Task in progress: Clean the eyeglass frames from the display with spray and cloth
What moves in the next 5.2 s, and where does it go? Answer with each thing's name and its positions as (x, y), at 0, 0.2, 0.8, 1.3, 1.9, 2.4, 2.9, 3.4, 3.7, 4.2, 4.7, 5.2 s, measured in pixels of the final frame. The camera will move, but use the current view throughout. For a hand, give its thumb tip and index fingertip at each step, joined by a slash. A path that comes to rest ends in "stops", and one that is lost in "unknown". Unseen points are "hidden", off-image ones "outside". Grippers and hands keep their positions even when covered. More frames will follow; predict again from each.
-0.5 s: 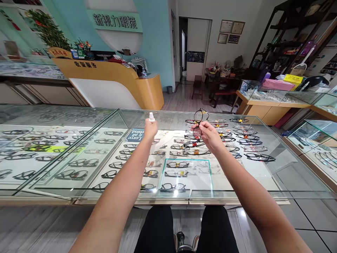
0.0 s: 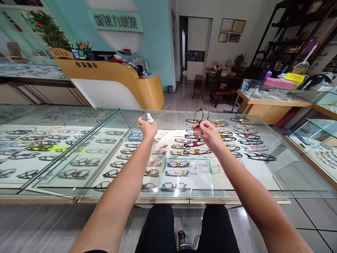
black round eyeglasses with yellow tag: (199, 123) (200, 123) (200, 123) (200, 123) (194, 126) (204, 120) (204, 120) (203, 121) (203, 121) (200, 123) (194, 134) (195, 132)
cream cleaning cloth: (179, 134) (179, 134) (176, 134) (172, 124) (186, 138) (190, 133) (188, 129) (184, 131) (182, 132) (181, 129) (183, 138) (181, 138)
left hand: (155, 123)/(144, 117) (155, 115)/(148, 107) (168, 140)/(164, 136) (174, 120)/(170, 120) (191, 128)/(190, 131) (192, 131)/(192, 131) (188, 131)/(190, 122) (190, 127)/(187, 129) (188, 124)/(181, 127) (182, 122)/(177, 127) (194, 129)/(187, 135) (191, 130)/(185, 130)
right hand: (200, 123)/(201, 127) (201, 123)/(202, 126) (200, 124)/(202, 126) (201, 123)/(202, 126) (196, 127)/(197, 130) (205, 121)/(206, 123) (205, 121)/(207, 123) (203, 122)/(205, 124) (204, 121)/(205, 124) (200, 124)/(203, 127) (195, 134)/(196, 137) (197, 132)/(199, 135)

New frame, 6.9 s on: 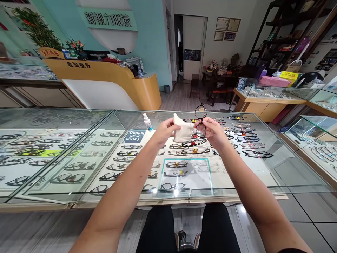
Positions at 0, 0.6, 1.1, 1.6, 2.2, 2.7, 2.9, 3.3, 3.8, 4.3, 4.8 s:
black round eyeglasses with yellow tag: (201, 120) (199, 121) (197, 121) (196, 122) (195, 123) (195, 123) (195, 123) (194, 124) (199, 121) (189, 130) (190, 129)
cream cleaning cloth: (182, 129) (190, 129) (192, 132) (194, 133) (194, 132) (193, 132) (192, 132) (188, 132) (188, 132) (182, 122) (183, 123)
left hand: (183, 128)/(179, 126) (193, 136)/(196, 129) (193, 131)/(190, 134) (200, 134)/(194, 133) (201, 139)/(197, 135) (200, 136)/(197, 135) (201, 135)/(196, 134) (194, 125)/(194, 133) (189, 122)/(192, 125) (179, 114)/(184, 108) (170, 111)/(184, 109)
right hand: (202, 121)/(203, 124) (198, 122)/(199, 124) (195, 124)/(197, 126) (196, 125)/(198, 126) (195, 125)/(197, 127) (195, 124)/(197, 128) (195, 125)/(197, 128) (193, 126)/(195, 129) (200, 121)/(202, 124) (189, 131)/(191, 133) (189, 129)/(191, 133)

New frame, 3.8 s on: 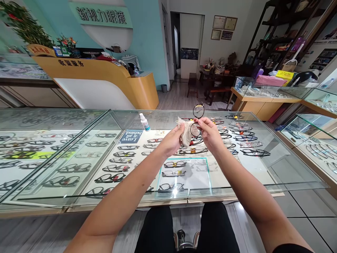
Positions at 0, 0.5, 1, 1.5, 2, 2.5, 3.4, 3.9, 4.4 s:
black round eyeglasses with yellow tag: (197, 120) (187, 129) (188, 129) (190, 126) (187, 129) stops
cream cleaning cloth: (186, 131) (179, 122) (180, 123) (180, 120) (177, 122) (186, 122) (185, 123) (184, 123) (183, 121)
left hand: (187, 122)/(190, 125) (176, 113)/(181, 108) (167, 111)/(182, 109) (170, 121)/(174, 113) (181, 120)/(181, 115) (187, 123)/(187, 126) (189, 126)/(188, 123) (187, 123)/(187, 122) (186, 122)/(187, 123)
right hand: (198, 121)/(199, 123) (187, 130)/(189, 133) (187, 129)/(189, 133) (190, 126)/(192, 129) (186, 129)/(189, 133) (184, 131)/(189, 135) (185, 133)/(190, 137) (186, 133)/(190, 136) (184, 130)/(184, 135)

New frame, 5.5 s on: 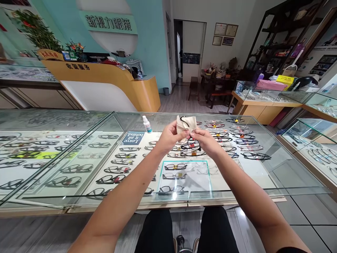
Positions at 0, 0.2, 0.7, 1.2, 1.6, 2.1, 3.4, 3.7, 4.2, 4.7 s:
black round eyeglasses with yellow tag: (190, 134) (187, 137) (197, 126) (198, 129) (198, 135) (207, 93) (196, 82) stops
cream cleaning cloth: (186, 126) (185, 128) (171, 121) (176, 130) (179, 132) (173, 100) (162, 96) (160, 95) stops
left hand: (192, 133)/(188, 127) (188, 125)/(185, 131) (172, 115)/(174, 114) (192, 135)/(183, 117) (196, 139)/(188, 121) (204, 106)/(182, 82) (186, 92)/(174, 79) (185, 91)/(172, 78) stops
right hand: (190, 133)/(188, 138) (186, 137)/(184, 143) (198, 125)/(198, 130) (198, 128)/(197, 135) (196, 132)/(198, 140) (234, 92)/(217, 91) (208, 93)/(216, 82) stops

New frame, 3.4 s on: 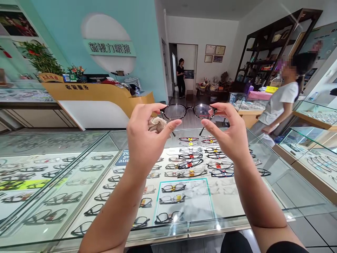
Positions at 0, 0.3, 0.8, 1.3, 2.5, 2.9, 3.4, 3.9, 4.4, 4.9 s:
right hand: (202, 120)/(208, 108) (202, 120)/(208, 107) (203, 120)/(209, 109) (203, 121)/(209, 109) (205, 123)/(206, 110) stops

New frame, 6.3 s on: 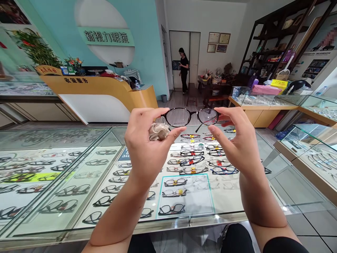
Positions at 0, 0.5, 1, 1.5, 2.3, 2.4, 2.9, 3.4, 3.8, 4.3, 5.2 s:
black round eyeglasses with yellow tag: (194, 115) (195, 111) (192, 111) (189, 111) (191, 115) (191, 115) (193, 115) (193, 115) (192, 115) (192, 117) (201, 147)
cream cleaning cloth: (158, 131) (163, 129) (164, 129) (160, 130) (161, 131) (162, 131) (163, 130) (164, 130) (163, 130) (162, 132) (180, 140)
left hand: (186, 127)/(171, 112) (187, 122)/(167, 104) (186, 122)/(161, 103) (184, 125)/(155, 105) (186, 125)/(157, 105) (186, 126)/(159, 105) (188, 126)/(161, 105) (189, 126)/(161, 104) (189, 129)/(160, 104) (189, 129)/(161, 108) (194, 134)/(201, 127)
right hand: (210, 126)/(212, 111) (213, 125)/(218, 105) (210, 125)/(215, 106) (219, 120)/(219, 105) (225, 118)/(221, 110) (226, 119)/(221, 111) (228, 118)/(224, 112) (226, 116)/(223, 115) (223, 116)/(222, 116) (223, 116)/(220, 116) (198, 148)/(196, 132)

